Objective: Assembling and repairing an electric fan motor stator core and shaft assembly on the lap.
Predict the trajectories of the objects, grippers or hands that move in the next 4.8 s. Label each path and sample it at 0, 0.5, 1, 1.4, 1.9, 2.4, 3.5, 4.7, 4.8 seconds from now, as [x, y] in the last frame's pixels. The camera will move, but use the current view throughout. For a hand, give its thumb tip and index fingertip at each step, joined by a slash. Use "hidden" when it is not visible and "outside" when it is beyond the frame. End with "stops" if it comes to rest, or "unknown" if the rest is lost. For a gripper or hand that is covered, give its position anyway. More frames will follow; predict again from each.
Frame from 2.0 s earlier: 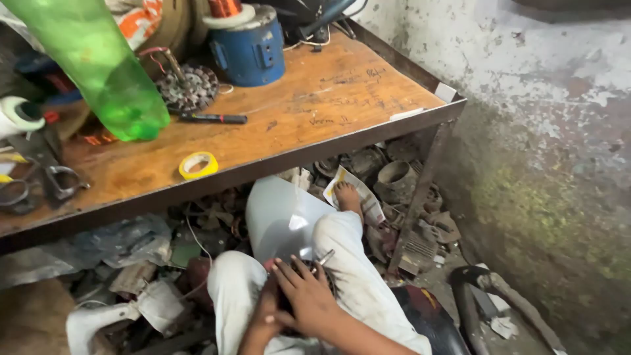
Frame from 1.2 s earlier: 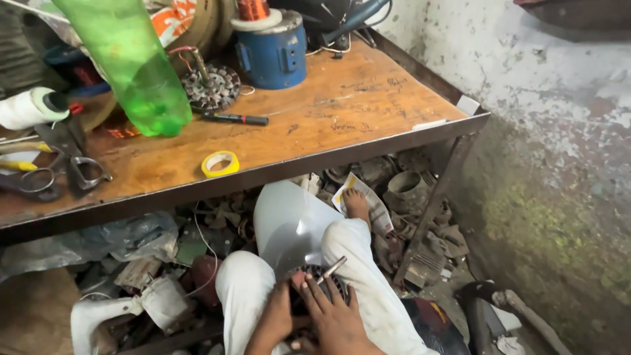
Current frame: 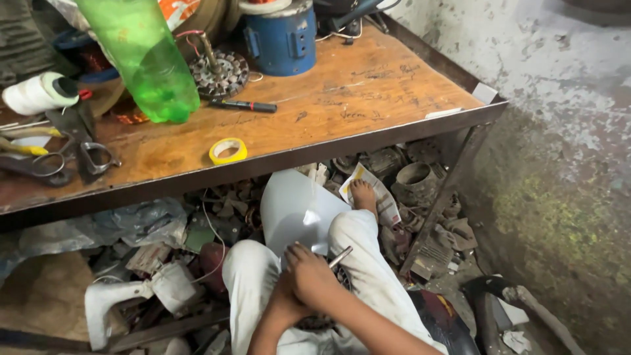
rusty motor rotor with steel shaft: [323, 269] [325, 274] [330, 268] [335, 274] [333, 271] [333, 273] [332, 270] [334, 271] [339, 267]
left hand: [323, 308]/[315, 280] [320, 296]/[317, 280] [327, 308]/[313, 277] [324, 311]/[314, 276] [326, 300]/[318, 277] [328, 308]/[320, 282] [322, 308]/[314, 277] [322, 298]/[311, 266] [318, 293]/[309, 265]
right hand: [293, 273]/[288, 252] [297, 288]/[290, 268] [291, 275]/[301, 260] [289, 296]/[302, 265] [282, 288]/[298, 256] [283, 288]/[298, 262] [281, 282]/[294, 255] [287, 290]/[302, 254] [291, 288]/[304, 252]

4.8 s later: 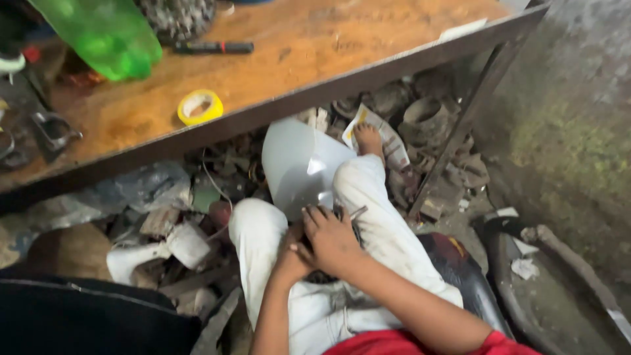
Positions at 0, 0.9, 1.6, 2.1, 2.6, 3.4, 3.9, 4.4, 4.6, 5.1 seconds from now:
rusty motor rotor with steel shaft: [345, 221] [334, 222] [315, 239] [318, 234] [330, 233] [322, 235] [324, 234] [338, 235] [336, 235] [329, 226]
folded reddish-brown sandpaper: hidden hidden hidden hidden hidden hidden hidden [375, 161] [399, 199] [349, 224]
left hand: [324, 248]/[313, 221] [331, 257]/[315, 227] [334, 253]/[322, 220] [337, 254]/[323, 223] [334, 260]/[323, 226] [330, 242]/[315, 212] [333, 254]/[315, 216] [350, 256]/[328, 215] [348, 257]/[323, 214] [345, 248]/[316, 211]
right hand: [294, 248]/[306, 210] [275, 230]/[298, 215] [295, 247]/[312, 205] [291, 245]/[307, 203] [287, 237]/[306, 208] [303, 253]/[318, 208] [311, 278]/[324, 221] [362, 169]/[372, 146] [391, 196]/[392, 173] [346, 230]/[345, 216]

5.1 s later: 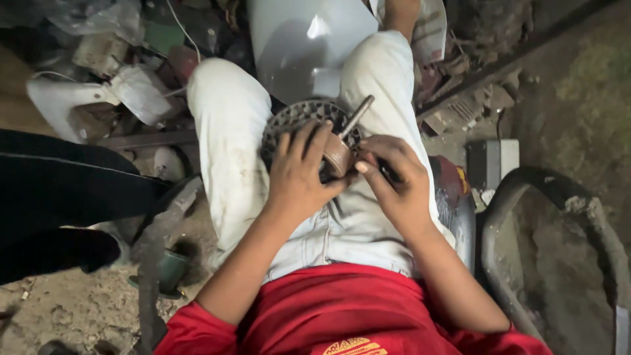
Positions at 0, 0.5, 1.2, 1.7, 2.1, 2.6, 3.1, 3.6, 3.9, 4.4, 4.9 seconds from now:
rusty motor rotor with steel shaft: [336, 150] [328, 154] [321, 149] [322, 149] [320, 148] [318, 146] [321, 146] stops
folded reddish-brown sandpaper: [369, 159] [374, 168] [346, 158] [351, 156] [350, 155] [341, 159] [342, 156] [343, 150] [342, 155] [339, 158] [367, 138]
left hand: [347, 181]/[325, 124] [342, 178]/[320, 128] [335, 170]/[321, 124] [334, 173]/[318, 126] [333, 172]/[316, 126] [333, 171]/[315, 125] [335, 172]/[317, 124] [333, 169]/[318, 126] [332, 168]/[319, 122] [331, 171]/[318, 122] [341, 169]/[319, 124]
right hand: [361, 165]/[366, 146] [358, 179]/[371, 158] [334, 163]/[348, 145] [339, 159]/[354, 145] [341, 154]/[355, 147] [338, 166]/[352, 153] [339, 164]/[348, 150] [339, 159]/[351, 146] [333, 164]/[344, 155] [332, 164]/[344, 157] [360, 140]/[373, 129]

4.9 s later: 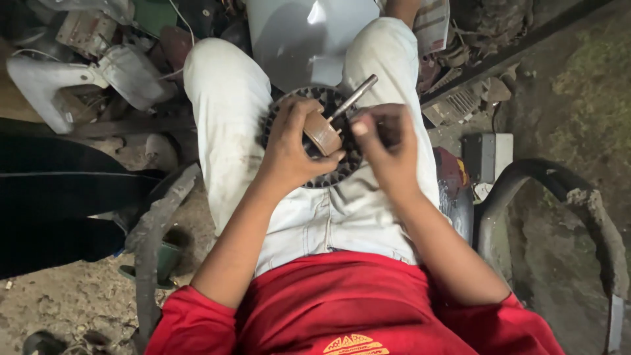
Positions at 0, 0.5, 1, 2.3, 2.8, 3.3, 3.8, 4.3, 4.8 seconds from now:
rusty motor rotor with steel shaft: [322, 130] [349, 125] [325, 126] [322, 124] [324, 127] [325, 130] [326, 128] stops
folded reddish-brown sandpaper: [365, 123] [383, 127] [417, 116] [335, 141] [338, 133] [345, 123] [342, 132] [335, 142] [334, 142]
left hand: [338, 154]/[318, 106] [366, 162]/[351, 112] [346, 148]/[314, 102] [303, 113]/[313, 106] stops
right hand: [358, 125]/[371, 114] [363, 136]/[370, 107] [408, 119]/[424, 102] [342, 151]/[341, 135] [337, 151]/[339, 130] [347, 139]/[350, 116] [351, 142]/[353, 117] [338, 162]/[335, 141] [337, 166]/[333, 146]

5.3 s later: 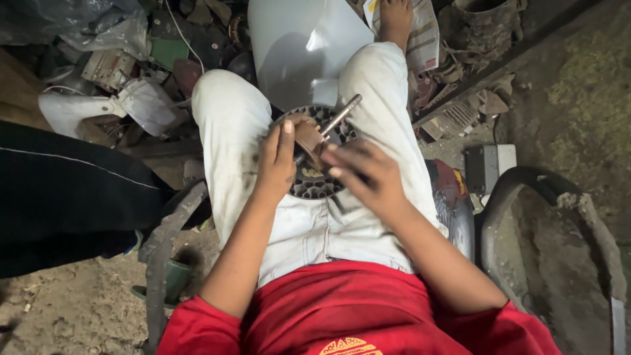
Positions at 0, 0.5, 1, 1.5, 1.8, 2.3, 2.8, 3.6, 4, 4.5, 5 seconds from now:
folded reddish-brown sandpaper: [328, 154] [323, 156] [324, 155] [321, 156] [324, 154] [322, 158] [328, 155] [328, 151] [339, 138] [340, 140] [328, 150]
right hand: [334, 169]/[333, 146] [329, 173]/[324, 149] [330, 170]/[322, 149] [330, 173]/[322, 152] [333, 175]/[323, 152] [333, 167]/[330, 147] [343, 167]/[337, 139] [342, 163]/[341, 141] [343, 157]/[341, 135] [341, 169]/[336, 144] [333, 172]/[329, 149]

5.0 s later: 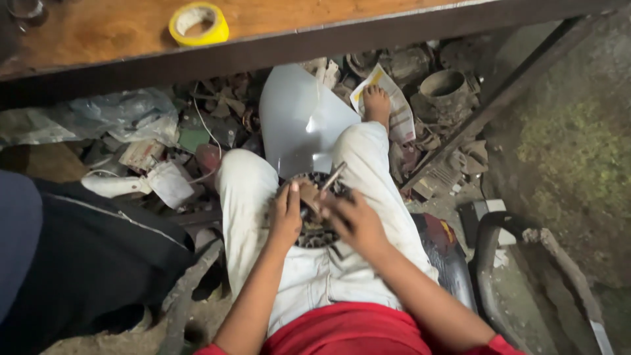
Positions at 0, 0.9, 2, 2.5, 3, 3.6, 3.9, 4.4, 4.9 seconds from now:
rusty motor rotor with steel shaft: [312, 197] [312, 199] [313, 192] [324, 203] [288, 189] [309, 198] [305, 197] [298, 195] [296, 190]
folded reddish-brown sandpaper: [323, 202] [321, 195] hidden hidden hidden [298, 193] hidden hidden hidden
left hand: [293, 186]/[305, 183] [294, 186]/[304, 183] [293, 182]/[302, 180] [304, 189]/[313, 185] [259, 180]/[275, 177] [288, 188]/[297, 186] [288, 188]/[297, 186] [285, 186]/[296, 191] [282, 183]/[295, 185]

